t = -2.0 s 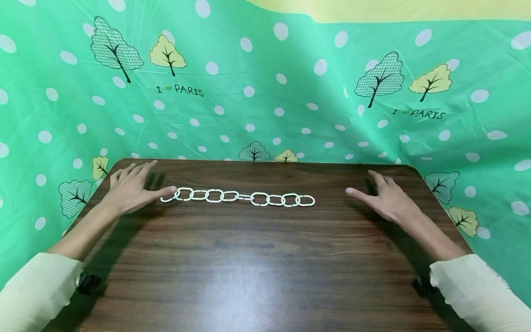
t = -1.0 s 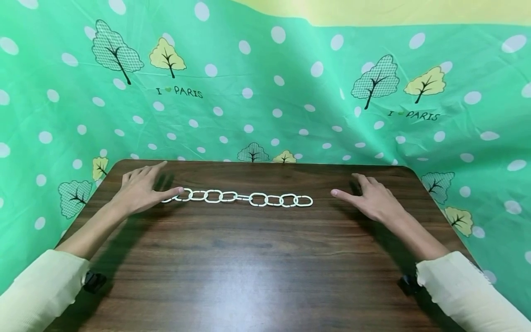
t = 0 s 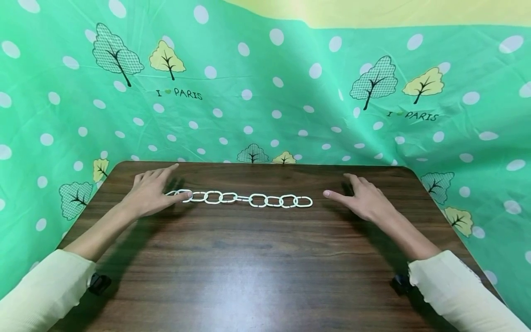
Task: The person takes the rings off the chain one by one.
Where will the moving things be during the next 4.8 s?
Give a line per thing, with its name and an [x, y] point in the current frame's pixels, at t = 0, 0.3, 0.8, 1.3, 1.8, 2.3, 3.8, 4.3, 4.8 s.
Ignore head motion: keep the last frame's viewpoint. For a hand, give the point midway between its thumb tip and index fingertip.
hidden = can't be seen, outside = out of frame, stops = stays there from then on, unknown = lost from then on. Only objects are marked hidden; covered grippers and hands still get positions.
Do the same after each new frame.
left hand: [190, 178] [195, 179] [199, 182] [206, 184] [212, 186] [219, 191] [235, 196] [240, 199] [250, 203]

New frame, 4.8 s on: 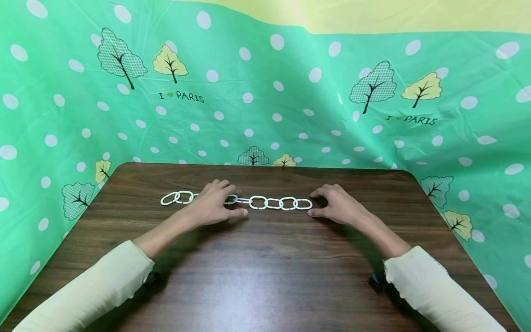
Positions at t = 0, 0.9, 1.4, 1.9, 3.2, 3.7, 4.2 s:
left hand: [250, 204] [258, 204] [266, 203] [279, 203] [303, 203] [307, 203] [308, 206]

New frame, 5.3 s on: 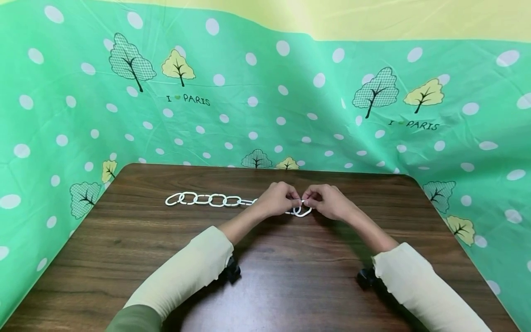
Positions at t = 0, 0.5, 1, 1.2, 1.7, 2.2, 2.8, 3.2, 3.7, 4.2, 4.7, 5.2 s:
white plastic ring: [303, 208] [298, 206] [293, 204] [291, 203] [290, 199] [289, 193] [287, 192] [288, 190] [287, 190] [289, 189] [290, 194] [291, 200]
left hand: [309, 205] [305, 203] [299, 201] [297, 201] [293, 198] [292, 192] [290, 191] [289, 195] [290, 205] [287, 202] stops
right hand: [313, 203] [306, 197] [305, 198] [305, 199] [302, 199] [301, 195] [299, 193] [300, 192] [298, 192] [300, 191] [300, 195] [300, 200]

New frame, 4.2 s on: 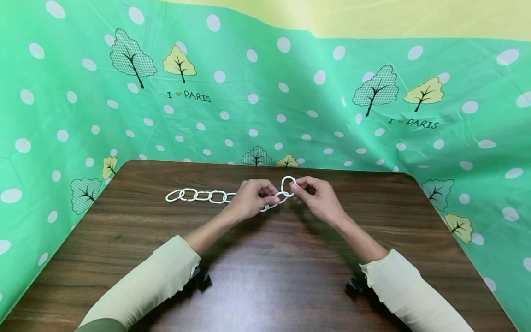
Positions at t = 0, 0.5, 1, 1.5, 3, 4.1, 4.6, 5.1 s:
white plastic ring: [289, 186] [289, 191] [290, 197] [291, 198] [296, 199] [311, 203] [323, 201] [332, 199]
right hand: [300, 188] [300, 192] [300, 197] [300, 198] [304, 200] [321, 203] [333, 200] [342, 199]

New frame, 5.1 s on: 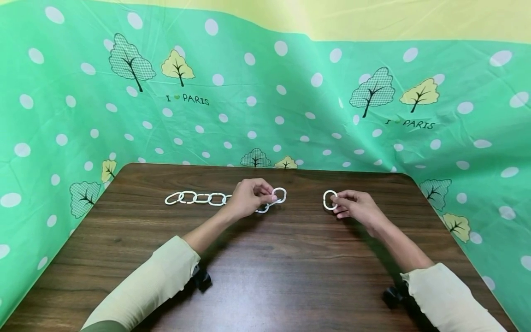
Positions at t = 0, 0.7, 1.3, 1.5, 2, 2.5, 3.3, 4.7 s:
white plastic ring: [330, 200] [340, 200] [344, 200] stops
right hand: [341, 199] [350, 199] [355, 200] [357, 200] stops

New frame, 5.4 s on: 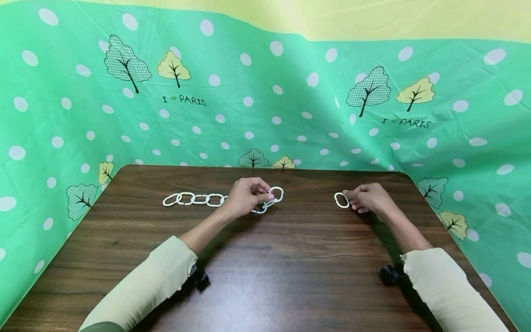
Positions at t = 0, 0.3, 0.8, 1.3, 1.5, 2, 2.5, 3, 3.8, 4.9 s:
right hand: [355, 196] [353, 195] [344, 195] [335, 197] [332, 197] [323, 198] [316, 200] [307, 198] [291, 192] [285, 195]

